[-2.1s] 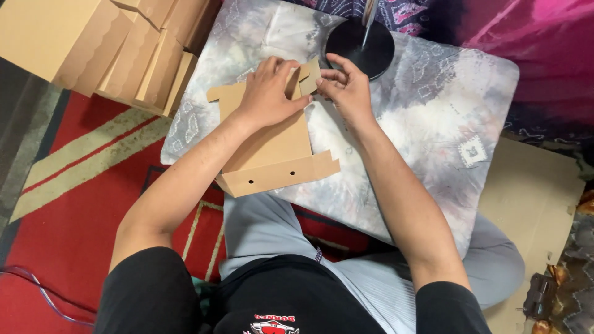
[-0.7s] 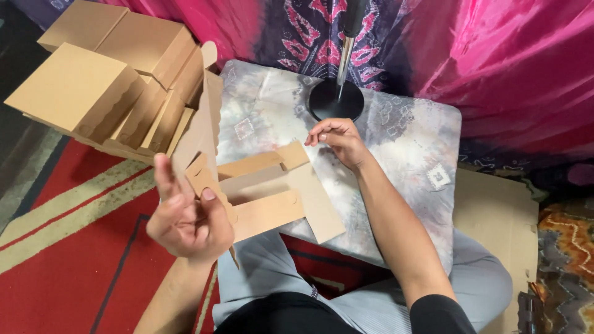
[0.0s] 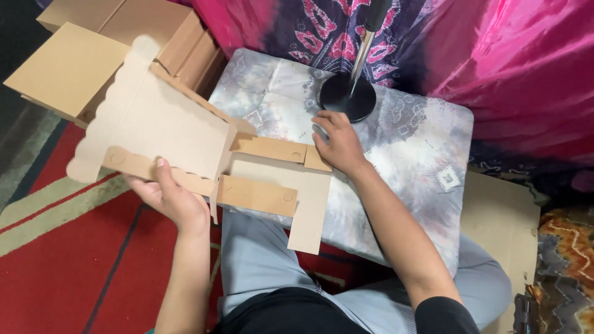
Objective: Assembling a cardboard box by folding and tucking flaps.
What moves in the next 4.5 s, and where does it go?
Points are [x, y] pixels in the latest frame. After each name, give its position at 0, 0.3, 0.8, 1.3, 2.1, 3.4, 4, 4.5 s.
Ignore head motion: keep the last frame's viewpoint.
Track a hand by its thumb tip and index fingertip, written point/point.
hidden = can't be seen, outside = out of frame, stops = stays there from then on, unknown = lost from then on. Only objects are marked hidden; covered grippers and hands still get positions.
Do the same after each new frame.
brown cardboard box blank with scalloped lid: [223, 167] [236, 160] [272, 159] [286, 162] [299, 157] stops
left hand: [160, 157]/[121, 157] [199, 171]/[194, 162] [222, 163]/[226, 158] [234, 173]/[233, 181] [289, 212]/[261, 183] [291, 177]/[288, 152] [325, 148]/[316, 110] [320, 145]/[311, 126]
right hand: [315, 135]/[313, 121] [312, 135]/[311, 126] [333, 153]/[330, 124] [347, 146]/[344, 103] [325, 141]/[318, 129] [334, 144]/[334, 119] [332, 133]/[330, 119] [319, 141]/[316, 131]

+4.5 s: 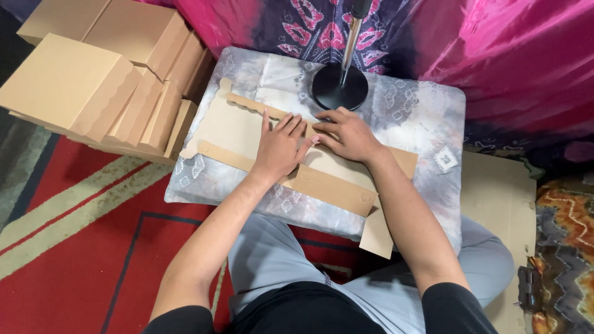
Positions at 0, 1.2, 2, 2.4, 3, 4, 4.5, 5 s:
brown cardboard box blank with scalloped lid: [295, 150] [296, 152] [296, 151] [296, 151] [298, 152] [299, 151] [288, 137] [292, 147]
left hand: [318, 140]/[306, 122] [318, 140]/[312, 122] [319, 142]/[316, 125] [308, 134]/[308, 117] [291, 125]/[287, 111] [294, 114]/[294, 124] [299, 88]/[296, 82] [315, 120]/[310, 116]
right hand: [316, 136]/[312, 126] [319, 132]/[321, 129] [326, 121]/[326, 122] [324, 127]/[323, 125] [321, 152]/[320, 127] [329, 128]/[328, 129] [334, 108]/[332, 111] [325, 112]/[324, 118]

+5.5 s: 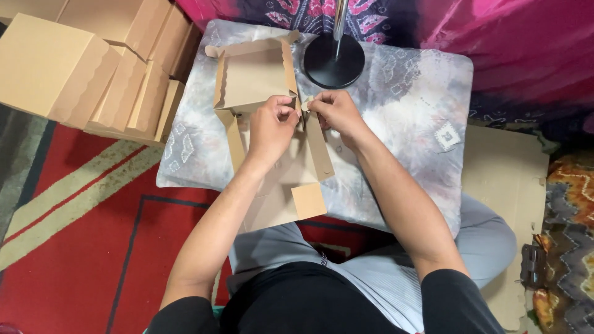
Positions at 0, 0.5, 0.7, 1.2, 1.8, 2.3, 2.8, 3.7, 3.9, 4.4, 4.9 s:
brown cardboard box blank with scalloped lid: [271, 135] [271, 135] [271, 135] [271, 135] [273, 135] [273, 135] [281, 132] [303, 131] [310, 134] stops
left hand: [298, 113]/[292, 104] [299, 114]/[297, 107] [300, 114]/[298, 107] [302, 115]/[299, 108] [301, 110]/[303, 104] [303, 105]/[304, 105] [298, 121]/[295, 112] [267, 148]/[267, 138] [282, 149]/[281, 140] [271, 140]/[278, 138] [276, 132]/[274, 137]
right hand: [309, 107]/[309, 112] [308, 107]/[308, 111] [308, 107]/[308, 110] [306, 108]/[307, 112] [307, 105]/[309, 110] [300, 105]/[305, 115] [318, 110]/[325, 115] [309, 112]/[306, 107] [294, 152]/[283, 122] [291, 172]/[281, 140] [280, 144]/[275, 129]

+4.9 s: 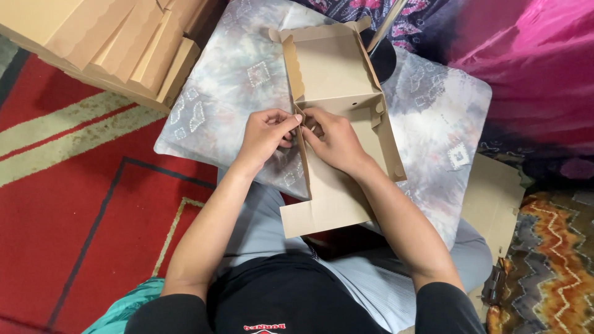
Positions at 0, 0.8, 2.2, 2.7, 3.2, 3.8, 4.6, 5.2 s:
left hand: [305, 118]/[299, 123] [289, 116]/[292, 122] [292, 119]/[290, 124] [296, 122]/[291, 131] [299, 119]/[292, 132] stops
right hand: [303, 131]/[302, 115] [298, 129]/[298, 118] [304, 126]/[299, 112] [300, 130]/[296, 117] [299, 126]/[295, 114] [299, 124]/[293, 115] [299, 124]/[295, 116] [300, 119]/[296, 118]

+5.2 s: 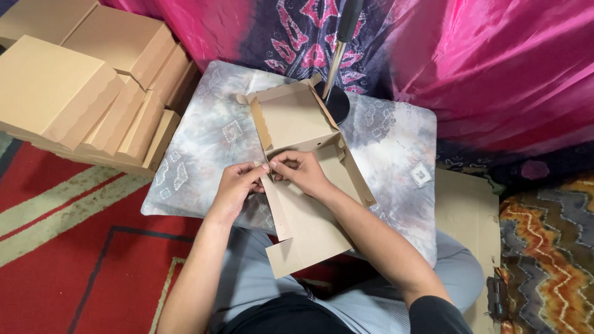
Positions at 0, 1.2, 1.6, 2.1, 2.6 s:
left hand: [272, 164]/[267, 175] [265, 165]/[261, 174] [265, 167]/[260, 175] [266, 165]/[262, 175] [258, 161]/[263, 170]

